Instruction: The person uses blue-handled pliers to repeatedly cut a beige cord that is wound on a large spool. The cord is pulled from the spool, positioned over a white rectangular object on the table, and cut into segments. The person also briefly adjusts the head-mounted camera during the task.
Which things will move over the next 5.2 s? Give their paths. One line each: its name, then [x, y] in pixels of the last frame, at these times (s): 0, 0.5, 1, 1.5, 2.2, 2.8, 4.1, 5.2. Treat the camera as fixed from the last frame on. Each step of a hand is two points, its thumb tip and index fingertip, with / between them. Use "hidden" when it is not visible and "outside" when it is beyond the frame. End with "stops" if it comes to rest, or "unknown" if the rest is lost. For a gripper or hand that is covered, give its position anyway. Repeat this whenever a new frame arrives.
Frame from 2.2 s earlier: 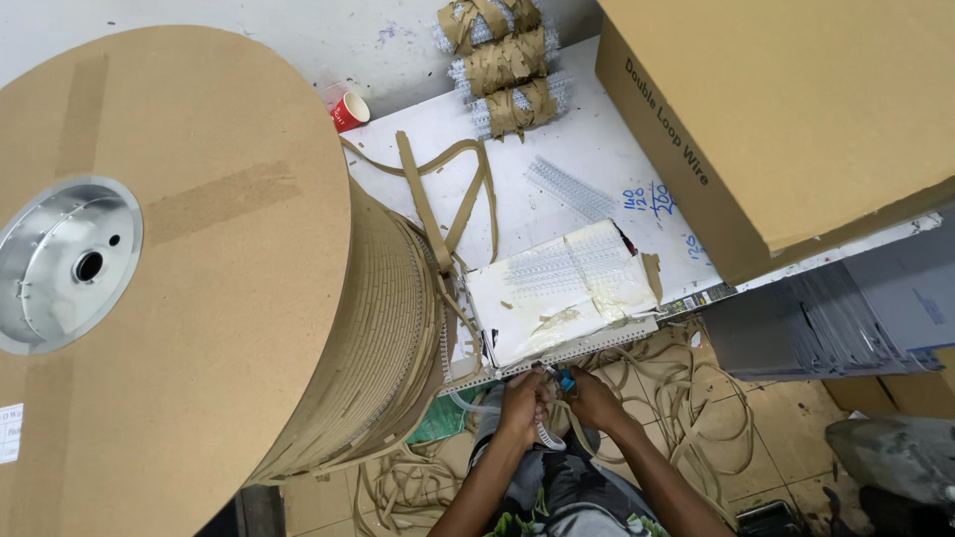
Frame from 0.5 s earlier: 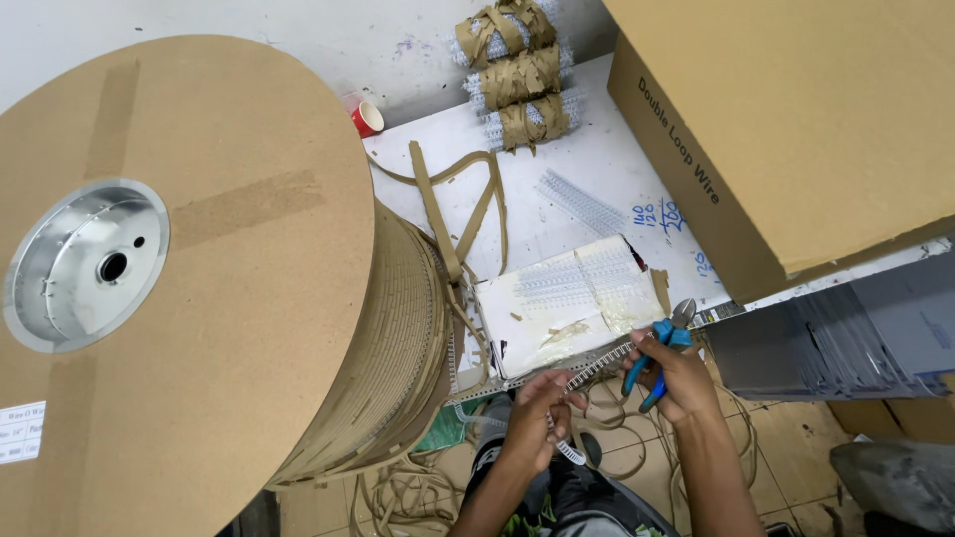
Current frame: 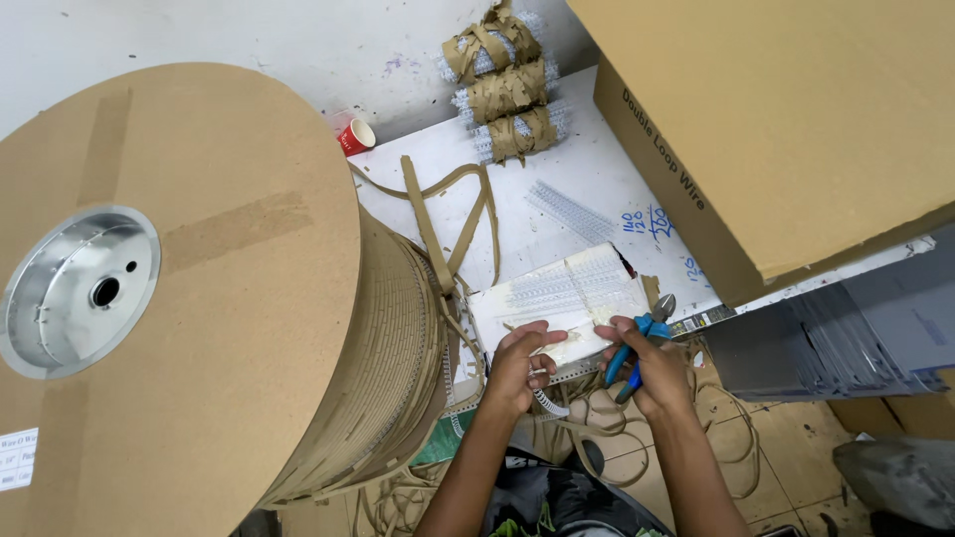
blue-handled pliers: [643, 336] [631, 328] [639, 330] [640, 330] [658, 328] [620, 311] [653, 370] [562, 402]
long white double-loop wire strand: [549, 404] [466, 341] [464, 348] [469, 357] [524, 352] [530, 331] [531, 446] [550, 446]
cut white wire segment: [575, 331] [554, 315] [554, 315] [554, 315] hidden hidden hidden hidden
left hand: [545, 336]/[545, 325] [506, 335]/[504, 325] [513, 348]/[513, 343] [518, 346]/[524, 347] [532, 338]/[539, 335] [530, 326]/[535, 316] [537, 385]/[542, 403] [552, 377]/[550, 396]
right hand: [617, 325]/[613, 322] [604, 320]/[600, 310] [613, 323]/[608, 310] [613, 323]/[608, 304] [635, 321]/[636, 300] [597, 309]/[589, 299] [632, 353]/[643, 361] [552, 409]/[560, 425]

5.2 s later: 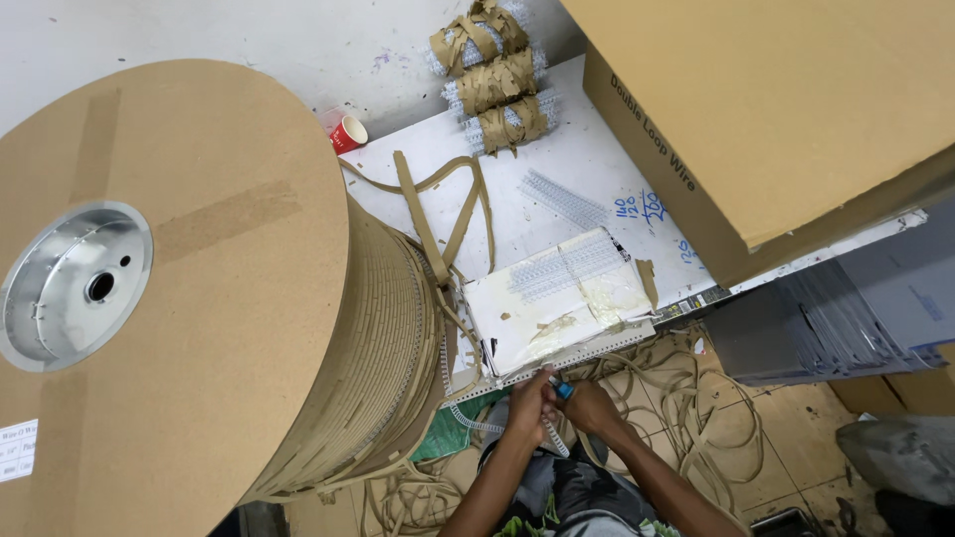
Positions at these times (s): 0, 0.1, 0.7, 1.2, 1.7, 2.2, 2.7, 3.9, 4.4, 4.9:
blue-handled pliers: [563, 389] [560, 392] [641, 356] [661, 361] [631, 292] [590, 379] [653, 346] [565, 385] [614, 370] [641, 353]
long white double-loop wire strand: [552, 433] [553, 433] [560, 425] [551, 441] [553, 393] [556, 416] [515, 437] [539, 443] [554, 437] [557, 440]
cut white wire segment: hidden hidden [593, 352] [597, 373] [564, 293] hidden hidden hidden hidden hidden
left hand: [552, 365]/[551, 384] [552, 364]/[556, 376] [553, 369]/[549, 368] [564, 384]/[569, 378] [526, 314]/[523, 297] [574, 352]/[594, 397] [546, 386]/[547, 409] [543, 379]/[551, 377] [558, 367]/[558, 372] [555, 364]/[553, 370]
right hand: [553, 397]/[562, 413] [554, 401]/[559, 415] [629, 332]/[628, 344] [636, 347]/[639, 353] [609, 283]/[601, 282] [568, 397]/[573, 403] [627, 334]/[642, 345] [566, 399]/[557, 395] [589, 363]/[595, 380] [625, 328]/[626, 341]

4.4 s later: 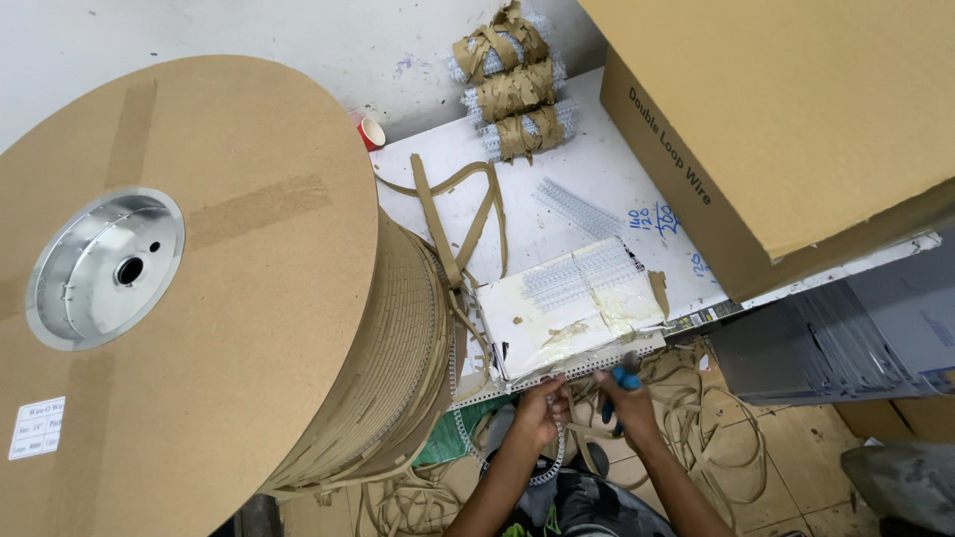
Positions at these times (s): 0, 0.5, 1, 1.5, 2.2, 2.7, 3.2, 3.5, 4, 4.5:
blue-handled pliers: [622, 382] [650, 366] [651, 361] [671, 355] [597, 390] [656, 365] [653, 366] [596, 396] [575, 396] [573, 396]
long white double-loop wire strand: [560, 447] [562, 451] [566, 440] [552, 454] [547, 458] [567, 388] [550, 381] [504, 423] [552, 426] [554, 422]
left hand: [565, 377]/[565, 382] [563, 374]/[560, 380] [564, 374]/[559, 376] [561, 378]/[569, 375] [582, 351]/[595, 367] [563, 407]/[558, 421] [551, 375]/[551, 403] [550, 375]/[555, 398] [552, 382]/[556, 390] [559, 374]/[570, 382]
right hand: [597, 374]/[603, 391] [634, 341]/[635, 354] [629, 355]/[632, 355] [642, 350]/[645, 353] [572, 409]/[580, 419] [632, 348]/[644, 355] [632, 348]/[642, 359] [582, 406]/[587, 407] [578, 410]/[573, 399] [565, 408]/[573, 418]

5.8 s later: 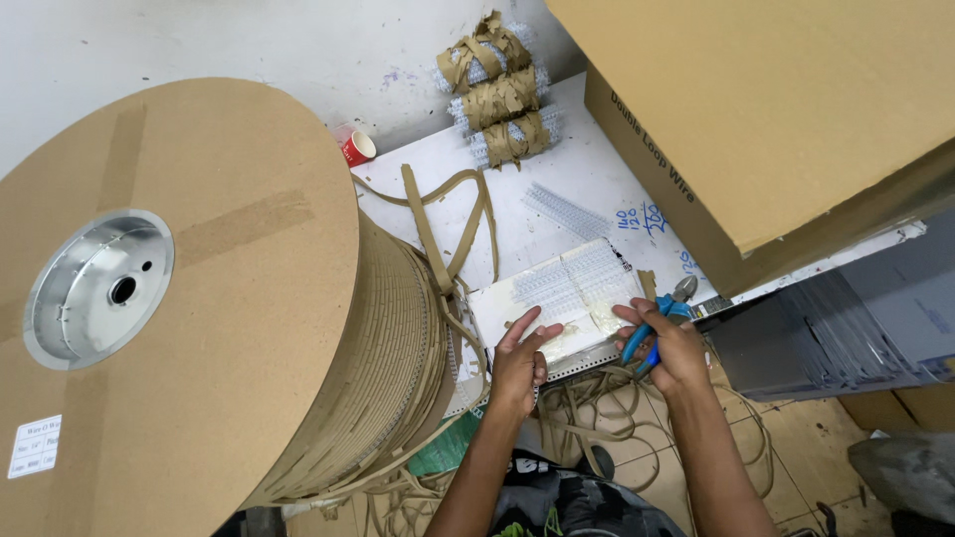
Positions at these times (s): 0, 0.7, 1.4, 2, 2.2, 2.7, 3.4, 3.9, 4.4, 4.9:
blue-handled pliers: [660, 318] [569, 393] [686, 412] [679, 416] [688, 413] [631, 367] [623, 429] [641, 381] [645, 368] [642, 368]
long white double-loop wire strand: [536, 394] [486, 426] [478, 198] outside [407, 433] [411, 433] [564, 475] [584, 407] [559, 390] [553, 375]
left hand: [541, 332]/[539, 311] [548, 372]/[562, 374] [478, 195]/[481, 215] outside outside outside [530, 525]/[519, 529] [573, 425]/[574, 451] [555, 404]/[541, 428] [538, 375]/[534, 407]
right hand: [638, 308]/[632, 304] [544, 412]/[566, 418] [648, 402]/[638, 392] [653, 402]/[642, 396] [659, 400]/[651, 394] [605, 365]/[599, 362] [600, 454]/[574, 434] [614, 368]/[620, 368] [627, 343]/[631, 349] [624, 347]/[626, 355]

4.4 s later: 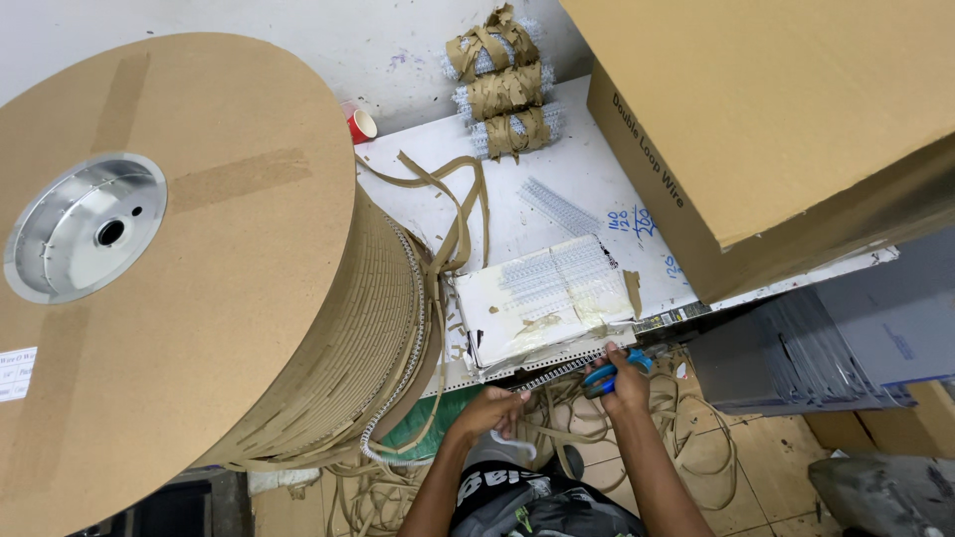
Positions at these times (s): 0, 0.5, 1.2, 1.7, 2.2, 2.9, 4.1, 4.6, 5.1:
blue-handled pliers: [622, 368] [619, 368] [544, 388] [597, 382] [627, 366] [613, 309] [627, 360] [628, 362] [548, 397]
long white double-loop wire strand: [537, 383] [533, 368] [524, 431] [536, 424] [533, 428] [527, 388] [508, 428] [510, 427] [528, 434]
cut white wire segment: hidden hidden hidden [577, 358] [579, 364] [547, 299] hidden hidden hidden
left hand: [531, 395]/[516, 418] [518, 367]/[511, 397] [527, 375]/[531, 372] [540, 370]/[537, 373] [546, 380]/[550, 376] [516, 321]/[515, 305] [533, 375]/[527, 398] [524, 368]/[518, 392] [528, 374]/[529, 376]
right hand: [607, 343]/[610, 349] [604, 347]/[605, 355] [542, 402]/[537, 399] [575, 371]/[580, 390] [614, 347]/[615, 355] [594, 296]/[591, 293] [608, 342]/[622, 350] [608, 344]/[622, 354] [559, 414]/[549, 393]

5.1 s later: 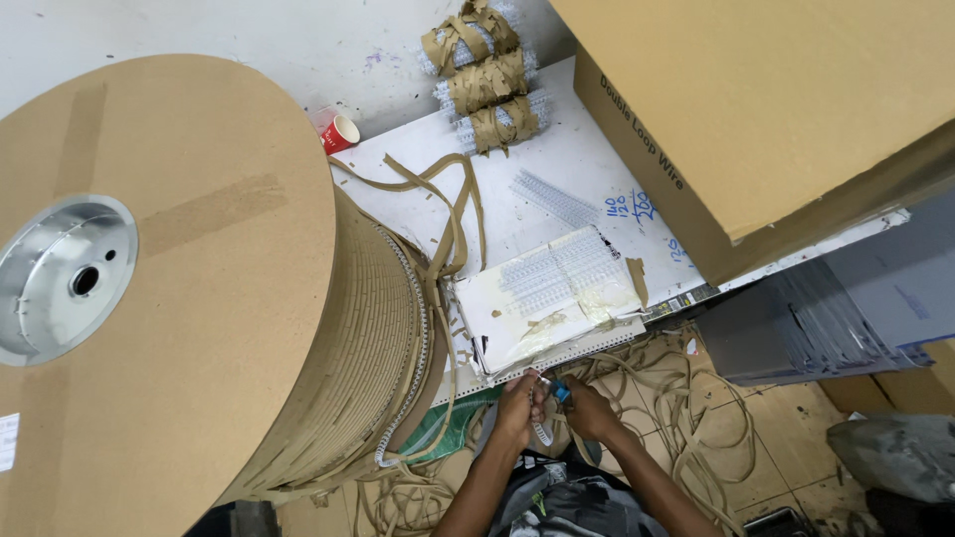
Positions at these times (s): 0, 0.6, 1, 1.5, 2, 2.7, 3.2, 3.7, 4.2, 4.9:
blue-handled pliers: [558, 391] [555, 389] [622, 358] [653, 340] [619, 301] [628, 349] [635, 350] [564, 386] [558, 387] [610, 369]
long white double-loop wire strand: [542, 431] [546, 425] [549, 421] [533, 422] [534, 387] [543, 380] [530, 375] [528, 430] [536, 430] [543, 427]
cut white wire segment: hidden hidden [582, 353] [586, 350] [556, 296] hidden hidden hidden hidden hidden
left hand: [536, 371]/[537, 372] [542, 362]/[538, 378] [539, 367]/[538, 373] [542, 361]/[544, 358] [528, 326]/[531, 309] [545, 404]/[538, 416] [524, 373]/[520, 397] [531, 378]/[544, 383] [530, 376]/[535, 374] [544, 366]/[545, 375]
right hand: [570, 407]/[558, 387] [544, 401]/[558, 410] [604, 338]/[604, 354] [626, 325]/[631, 334] [597, 299]/[601, 292] [607, 333]/[617, 344] [613, 335]/[627, 343] [557, 399]/[558, 384] [558, 403]/[552, 384] [595, 351]/[595, 371]

